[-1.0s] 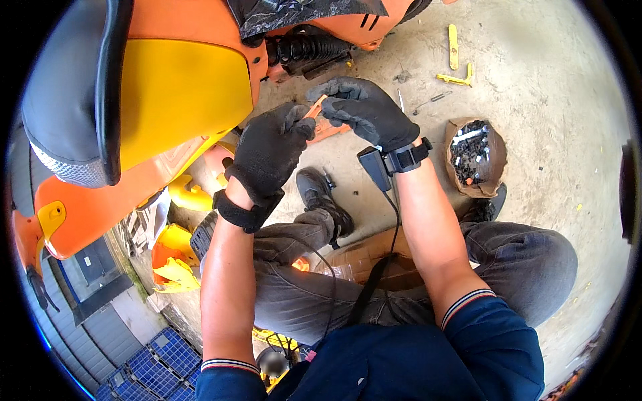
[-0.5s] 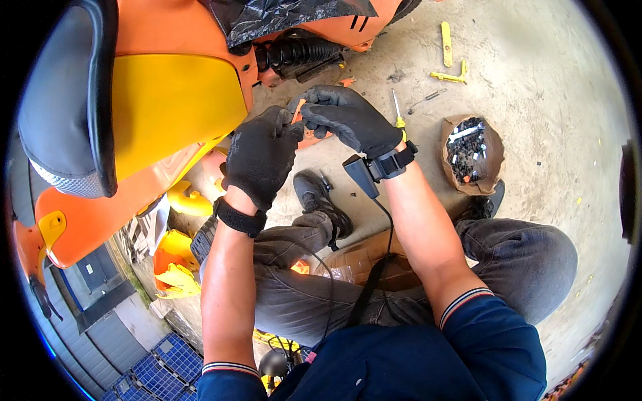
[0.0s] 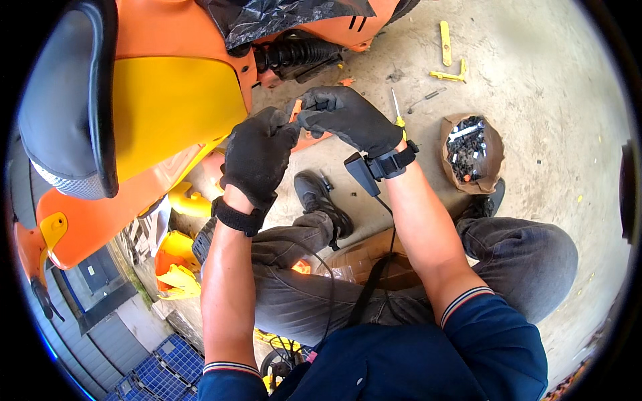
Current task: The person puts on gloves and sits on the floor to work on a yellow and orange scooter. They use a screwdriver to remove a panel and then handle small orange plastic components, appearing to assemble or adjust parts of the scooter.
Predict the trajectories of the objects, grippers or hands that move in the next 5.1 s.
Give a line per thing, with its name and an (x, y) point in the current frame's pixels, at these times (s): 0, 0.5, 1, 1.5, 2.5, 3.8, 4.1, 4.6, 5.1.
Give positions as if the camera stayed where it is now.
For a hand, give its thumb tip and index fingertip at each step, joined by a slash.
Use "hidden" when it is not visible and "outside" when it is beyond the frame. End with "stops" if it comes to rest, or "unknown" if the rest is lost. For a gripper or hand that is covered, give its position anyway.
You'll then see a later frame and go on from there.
small orange plastic piece: (296, 109) (299, 114) (295, 121) (310, 141) (366, 193) (366, 171) (367, 175) stops
left hand: (291, 128)/(281, 137) (297, 130)/(291, 139) (300, 133)/(298, 131) (305, 151)/(304, 145) (361, 207)/(372, 192) (351, 176)/(355, 180) (351, 180)/(356, 188) (360, 189)/(363, 191) (360, 187)/(361, 189)
right hand: (306, 117)/(302, 120) (312, 103)/(299, 105) (312, 108)/(304, 112) (327, 145)/(329, 140) (389, 200)/(390, 212) (383, 188)/(397, 187) (383, 183)/(395, 179) (385, 184)/(391, 180) (383, 186)/(389, 177)

